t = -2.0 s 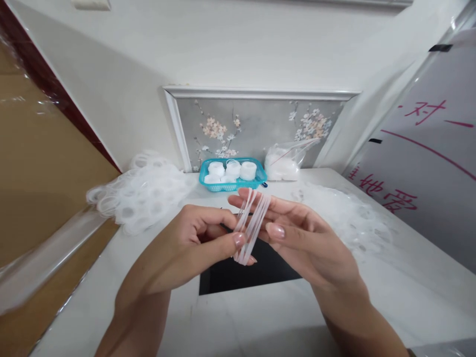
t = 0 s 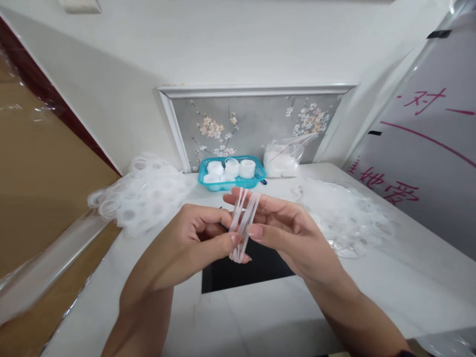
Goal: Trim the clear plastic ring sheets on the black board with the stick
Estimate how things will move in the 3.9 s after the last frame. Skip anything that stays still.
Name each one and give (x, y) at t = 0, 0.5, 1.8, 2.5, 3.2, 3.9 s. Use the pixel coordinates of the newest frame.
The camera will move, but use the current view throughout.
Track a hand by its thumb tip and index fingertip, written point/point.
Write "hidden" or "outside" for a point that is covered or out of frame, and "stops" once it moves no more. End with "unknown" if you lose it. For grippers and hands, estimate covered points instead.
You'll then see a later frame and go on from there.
bunch of translucent white rings: (243, 225) (244, 222) (256, 210) (270, 224) (259, 206) (241, 196)
left hand: (248, 238)/(248, 251) (247, 231)/(247, 246) (245, 227)/(257, 228) (240, 220)/(248, 239) (198, 221)/(221, 159) (229, 213)/(152, 160)
right hand: (244, 227)/(228, 197) (239, 217)/(229, 200) (301, 171)/(249, 189) (377, 145)/(317, 219) (280, 213)/(285, 243) (245, 224)/(249, 231)

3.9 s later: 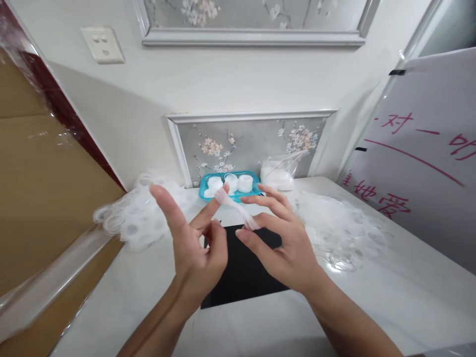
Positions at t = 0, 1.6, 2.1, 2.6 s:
bunch of translucent white rings: (237, 208) (298, 197) (301, 195) (305, 185)
right hand: (240, 231)/(243, 238) (303, 174)/(302, 187) (306, 173)/(309, 183) (314, 165)/(307, 171)

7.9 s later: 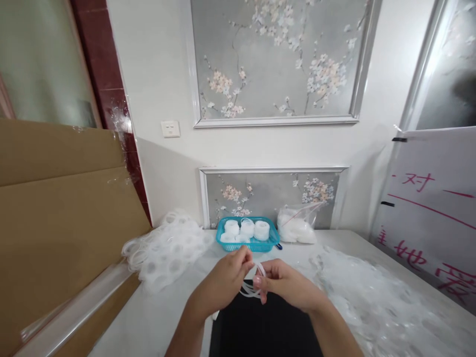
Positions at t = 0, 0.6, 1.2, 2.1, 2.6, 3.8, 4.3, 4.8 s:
bunch of translucent white rings: (252, 281) (221, 270) (244, 286) (244, 281) (246, 292) (233, 269) (234, 270) (229, 273)
left hand: (252, 260)/(251, 271) (222, 241)/(219, 240) (259, 337)/(244, 240) (264, 316)/(256, 256) (268, 340)/(258, 273) (225, 246)/(229, 244) (228, 246)/(231, 247) (230, 247)/(234, 254)
right hand: (251, 277)/(256, 292) (216, 298)/(223, 307) (289, 289)/(240, 257) (283, 240)/(236, 252) (290, 245)/(237, 255) (253, 289)/(244, 302) (252, 292)/(241, 300) (247, 300)/(235, 297)

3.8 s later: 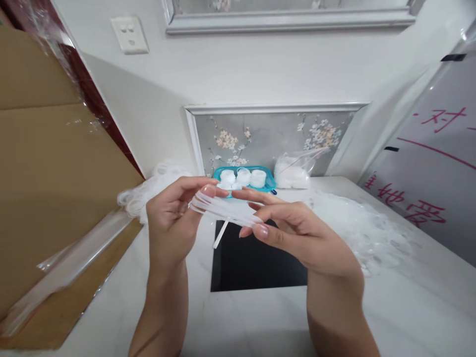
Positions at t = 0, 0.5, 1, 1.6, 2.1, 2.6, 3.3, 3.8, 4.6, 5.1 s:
bunch of translucent white rings: (226, 209) (226, 211) (220, 214) (218, 217) (212, 231) (211, 205) (225, 196) (241, 194) (238, 185) (238, 188)
left hand: (214, 185)/(219, 184) (218, 184)/(222, 187) (220, 185)/(226, 194) (226, 185)/(228, 196) (235, 196)/(236, 191) (212, 190)/(218, 184) (225, 197)/(226, 188) (241, 194)/(245, 203) (215, 193)/(216, 198) (215, 197)/(214, 200)
right hand: (251, 229)/(239, 241) (250, 232)/(236, 240) (243, 239)/(229, 237) (245, 239)/(228, 237) (204, 291)/(199, 258) (211, 221)/(214, 219) (235, 188)/(233, 192) (239, 188)/(240, 186) (235, 183)/(235, 182) (236, 190)/(236, 190)

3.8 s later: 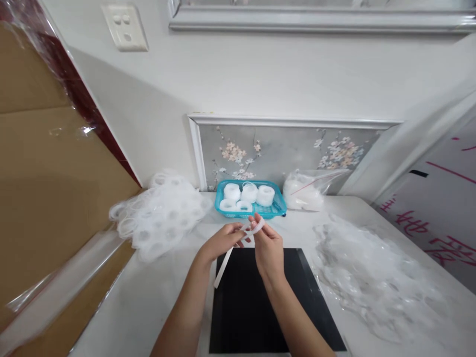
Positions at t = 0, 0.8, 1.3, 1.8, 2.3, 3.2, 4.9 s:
bunch of translucent white rings: (252, 228) (245, 205) stops
white stick with black tip: (223, 267) (223, 267) (223, 267) (224, 265) (234, 270) (242, 266) hidden
clear plastic ring sheet: hidden hidden hidden hidden (159, 216) (124, 143) (247, 227)
clear plastic ring sheet: hidden hidden hidden hidden hidden (95, 112) (167, 239)
left hand: (252, 230)/(255, 236) (221, 221)/(220, 222) (221, 225)/(218, 223) (191, 229)/(190, 224) unknown
right hand: (250, 223)/(250, 216) (242, 202)/(242, 201) (242, 209)/(242, 210) (238, 252)/(229, 244) (241, 259)/(233, 261) (221, 260)/(237, 248) unknown

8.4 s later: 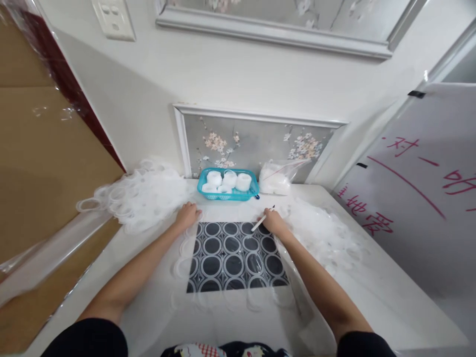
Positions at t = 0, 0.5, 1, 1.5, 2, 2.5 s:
white stick with black tip: (262, 220) (258, 207) (248, 228) (210, 246) (203, 249) (194, 253)
clear plastic ring sheet: (231, 258) (231, 238) (228, 241) (231, 244) stops
left hand: (202, 211)/(199, 211) (201, 193)/(200, 195) (196, 235)/(198, 233) (189, 298)/(198, 290) stops
right hand: (263, 217)/(264, 216) (265, 205)/(261, 202) (239, 221)/(233, 228) (198, 256)/(202, 261) (198, 266)/(198, 264) (196, 268)/(197, 267)

